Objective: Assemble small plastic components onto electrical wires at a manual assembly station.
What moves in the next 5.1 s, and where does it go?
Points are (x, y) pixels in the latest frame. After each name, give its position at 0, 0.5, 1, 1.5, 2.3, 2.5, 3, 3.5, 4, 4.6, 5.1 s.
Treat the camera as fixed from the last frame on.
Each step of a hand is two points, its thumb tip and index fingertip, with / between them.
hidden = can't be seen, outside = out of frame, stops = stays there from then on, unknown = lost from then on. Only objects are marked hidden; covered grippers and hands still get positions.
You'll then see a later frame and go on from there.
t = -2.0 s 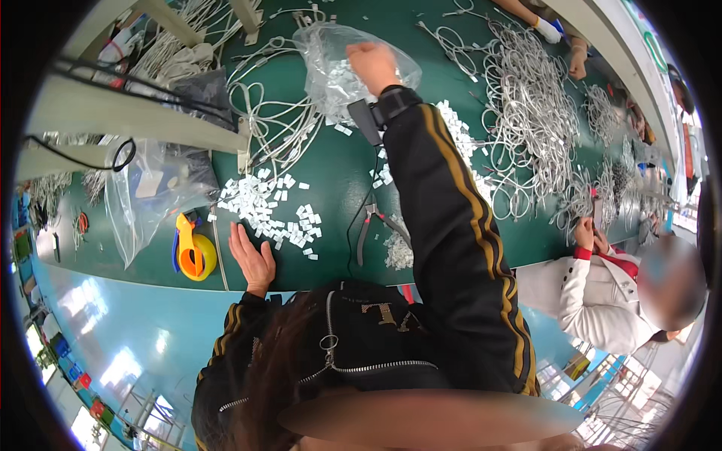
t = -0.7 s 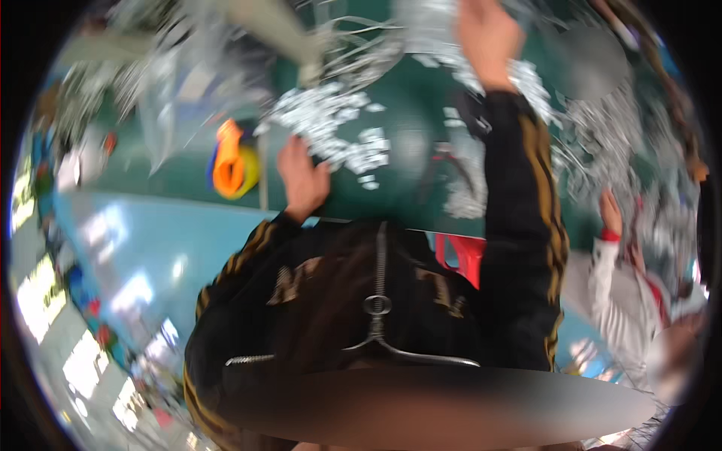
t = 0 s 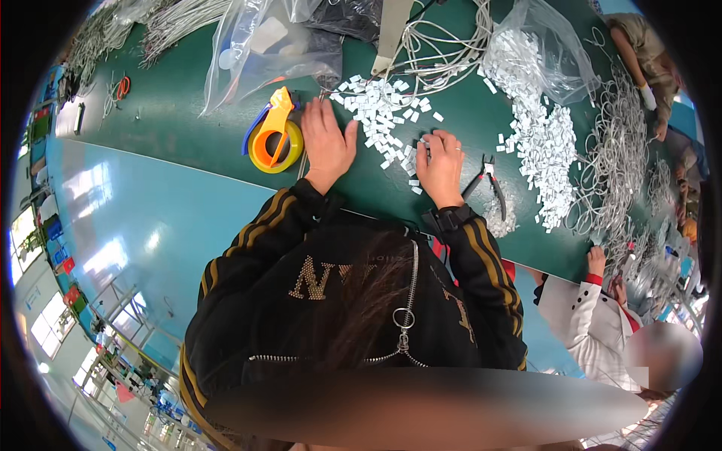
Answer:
left hand: (354, 125)/(331, 101) (350, 102)/(350, 92) (357, 103)/(357, 101) (362, 105)/(362, 100) (391, 141)/(388, 114) (405, 125)/(401, 95) (426, 147)/(430, 111) (379, 138)/(376, 102) (389, 160)/(387, 126) (370, 145)/(375, 124) (343, 130)/(347, 108)
right hand: (421, 146)/(427, 137) (423, 137)/(425, 131) (433, 64)/(463, 79) (441, 64)/(471, 73) (456, 42)/(454, 47) (454, 40)/(452, 46) (455, 41)/(452, 47) (443, 64)/(438, 68) (416, 143)/(429, 119) (391, 139)/(397, 109) (369, 158)/(382, 124)

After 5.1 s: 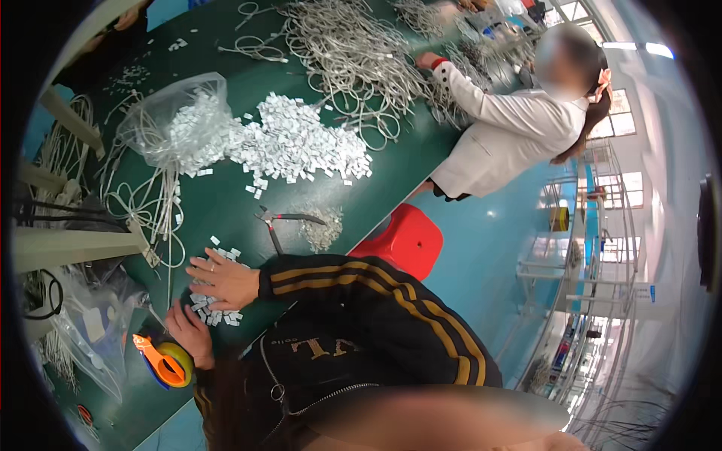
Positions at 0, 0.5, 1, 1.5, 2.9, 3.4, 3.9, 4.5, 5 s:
clear plastic bag of white parts: (178, 124) (178, 124) (178, 124) (178, 124) (202, 134) (180, 118) stops
left hand: (186, 310)/(170, 299) (211, 299)/(181, 284) (216, 295)/(182, 285) (204, 305)/(179, 294) (213, 293)/(181, 286) (223, 312)/(185, 300) (230, 302)/(189, 292) (209, 302)/(175, 295) (210, 308)/(179, 299)
right hand: (215, 307)/(193, 282) (222, 315)/(191, 284) (219, 307)/(197, 291) (214, 300)/(212, 294) (170, 101)/(179, 91) (197, 222)/(192, 200) (238, 308)/(205, 278) (214, 316)/(183, 289) (220, 321)/(192, 289)

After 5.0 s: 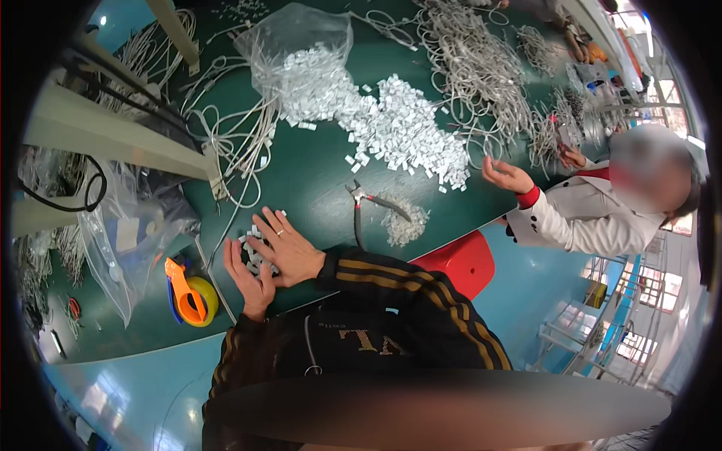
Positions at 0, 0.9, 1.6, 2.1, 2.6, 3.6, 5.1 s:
clear plastic bag of white parts: (299, 62) (299, 62) (299, 62) (285, 78) (268, 88) (295, 92) (295, 92)
right hand: (267, 278)/(251, 237) (263, 260)/(263, 256) (262, 35)/(278, 28) (270, 45)/(287, 42) (268, 41)/(276, 45) (261, 266)/(244, 248) (261, 254)/(266, 248)

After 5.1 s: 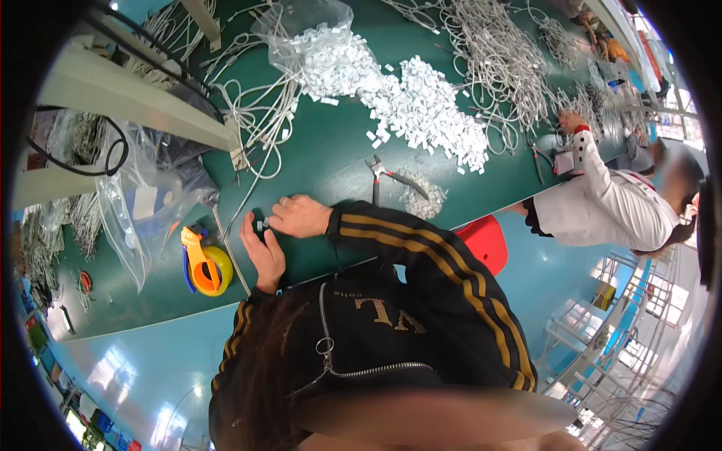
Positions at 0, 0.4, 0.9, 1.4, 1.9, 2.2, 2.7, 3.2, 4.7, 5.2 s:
clear plastic bag of white parts: (314, 47) (314, 47) (314, 47) (304, 49) (342, 68) (342, 68) (342, 68) (342, 68) (308, 76) (330, 76)
left hand: (266, 229)/(248, 214) (269, 232)/(249, 214) (274, 234)/(253, 217) (274, 233)/(253, 214) (267, 232)/(240, 218) (264, 232)/(239, 219) (268, 228)/(246, 214) (269, 226)/(248, 213) (277, 226)/(256, 213) (331, 226)/(330, 212)
right hand: (277, 225)/(283, 219) (265, 175)/(279, 177) (295, 17)/(300, 20) (288, 20)/(294, 16) (276, 228)/(266, 221) (299, 225)/(289, 216) (300, 223)/(304, 206) (300, 223)/(306, 214) (302, 5)/outside (294, 18)/(309, 17)

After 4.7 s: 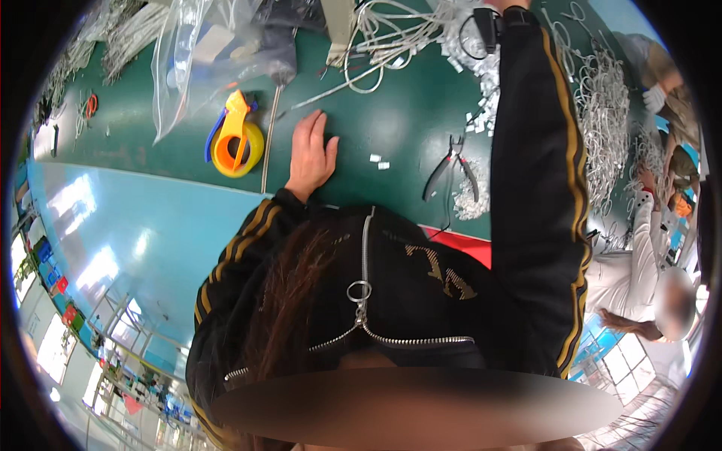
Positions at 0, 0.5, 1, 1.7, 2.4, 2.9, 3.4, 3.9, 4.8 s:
clear plastic bag of white parts: (468, 34) (494, 55) (531, 67) (531, 67) (531, 67) (531, 67) (531, 67) (531, 67) hidden
red and black cutting pliers: (455, 156) (455, 156) (455, 156) (455, 156) (455, 156) (467, 169) (468, 154) (448, 168) hidden
left hand: (349, 135)/(341, 110) (395, 172)/(405, 160) (389, 162)/(392, 156) (501, 16)/(499, 14) (443, 96)/(457, 82) (462, 169)/(479, 165) (463, 145)/(473, 147) (416, 178)/(434, 180) (398, 130)/(398, 126)
right hand: outside outside/(522, 1) (586, 89)/(583, 87) (479, 85)/(482, 80) (544, 92)/(543, 92) unknown

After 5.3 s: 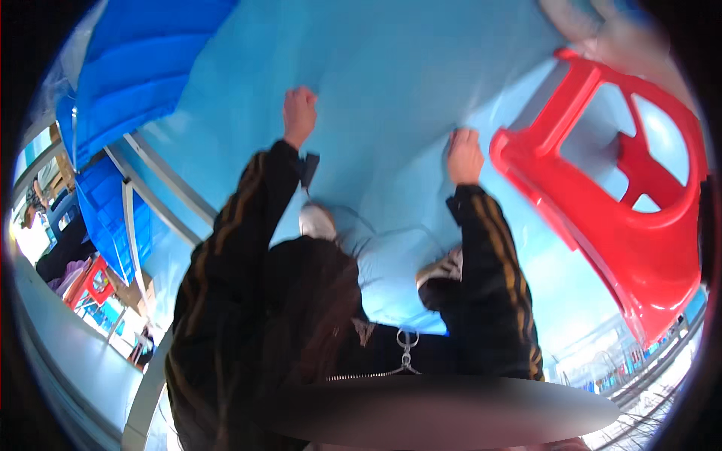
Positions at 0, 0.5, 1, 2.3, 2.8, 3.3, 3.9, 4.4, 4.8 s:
left hand: (314, 97)/(311, 97) (369, 78)/(369, 66) (377, 78)/(381, 71) (388, 88)/(389, 84) (381, 123)/(384, 118) (373, 95)/(372, 90) (389, 70)/(389, 65) (412, 161)/(416, 155) (284, 159)/(278, 156)
right hand: (454, 135)/(459, 137) (458, 103)/(465, 98) (453, 103)/(456, 95) (415, 86)/(420, 84) (465, 131)/(455, 133) (421, 151)/(427, 152) (418, 157)/(423, 152) (415, 142)/(401, 143) (397, 152)/(389, 158)

